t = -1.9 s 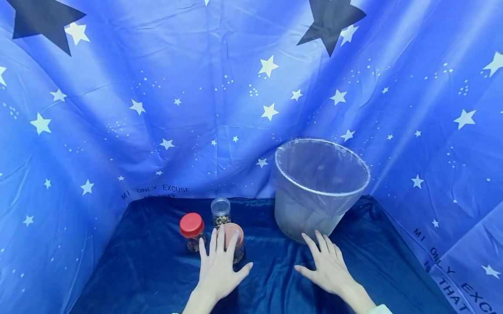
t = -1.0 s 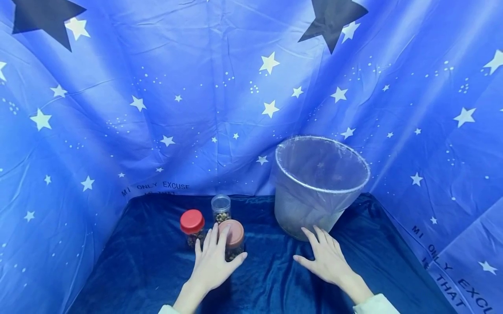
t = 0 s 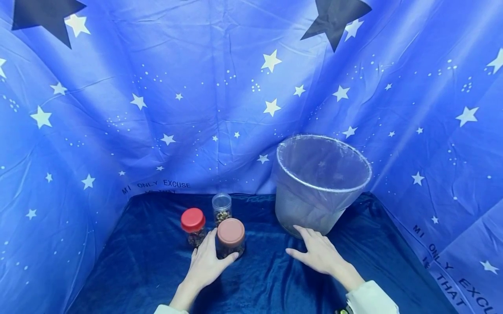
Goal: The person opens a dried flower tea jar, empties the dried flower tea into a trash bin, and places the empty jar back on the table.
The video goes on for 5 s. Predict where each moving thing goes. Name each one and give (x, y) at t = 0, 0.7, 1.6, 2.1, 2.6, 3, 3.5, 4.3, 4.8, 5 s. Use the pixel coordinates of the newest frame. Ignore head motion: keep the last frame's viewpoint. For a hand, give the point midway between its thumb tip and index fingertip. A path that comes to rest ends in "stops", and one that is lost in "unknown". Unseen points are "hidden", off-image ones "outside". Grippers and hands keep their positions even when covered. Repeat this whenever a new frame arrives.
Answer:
clear jar of dried flower tea: (232, 242) (232, 242) (231, 242) (231, 242) (231, 243) (234, 243) (239, 246) (249, 251) (253, 254) (254, 255)
salmon-pink jar lid: (231, 231) (231, 231) (231, 232) (231, 232) (235, 232) (241, 235) (247, 241) (259, 244) (262, 246) (264, 245)
left hand: (233, 242) (229, 247) (236, 242) (237, 242) (239, 243) (243, 243) (247, 246) (256, 253) (261, 257) (263, 257)
right hand: (297, 238) (286, 233) (277, 232) (270, 232) (268, 231) (265, 232) (261, 235) (263, 242) stops

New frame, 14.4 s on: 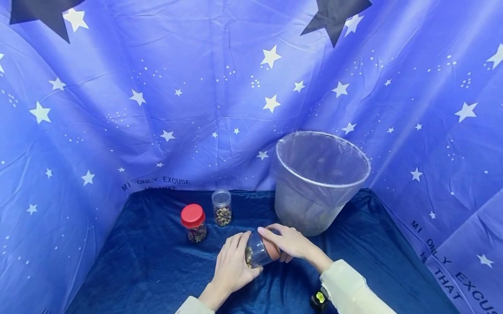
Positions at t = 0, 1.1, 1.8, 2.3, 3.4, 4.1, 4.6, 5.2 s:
salmon-pink jar lid: (270, 243) (269, 242) (269, 241) (273, 239) (289, 241) (299, 243) (303, 247) (302, 248)
right hand: (269, 230) (269, 233) (268, 233) (272, 232) (289, 232) (299, 235) (303, 238) (301, 240)

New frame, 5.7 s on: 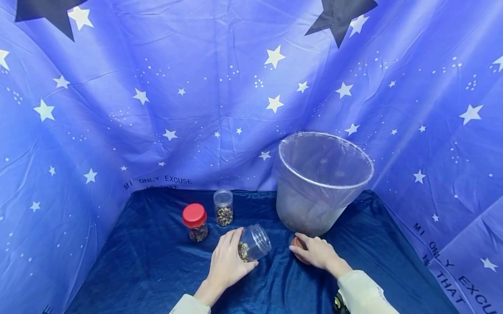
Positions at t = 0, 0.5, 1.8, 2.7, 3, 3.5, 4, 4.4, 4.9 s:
clear jar of dried flower tea: (252, 244) (253, 243) (253, 243) (253, 237) (252, 235) (249, 231) (247, 225) (247, 223) (244, 210)
left hand: (257, 246) (257, 246) (257, 246) (257, 239) (256, 237) (254, 234) (252, 229) (252, 226) (248, 213)
right hand: (300, 242) (298, 245) (296, 252) (297, 252) (299, 249) (300, 240) (297, 234) (294, 225) (292, 207)

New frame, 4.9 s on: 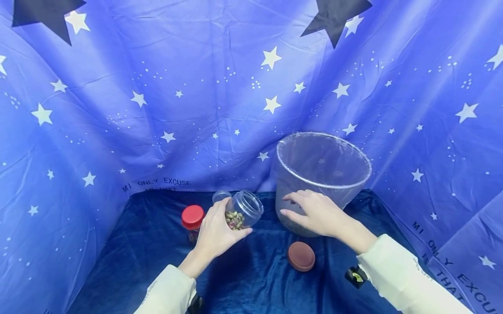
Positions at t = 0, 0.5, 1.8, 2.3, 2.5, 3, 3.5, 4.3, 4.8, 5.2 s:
clear jar of dried flower tea: (242, 211) (243, 202) (248, 182) (252, 176) (252, 172) (255, 159) (266, 152) (278, 152) (282, 152) (284, 152)
left hand: (247, 214) (248, 205) (253, 185) (257, 179) (257, 175) (260, 160) (270, 152) (278, 151) (282, 149) (283, 147)
right hand: (290, 207) (302, 180) (368, 154) (376, 166) (376, 167) (374, 169) (373, 170) (371, 171) stops

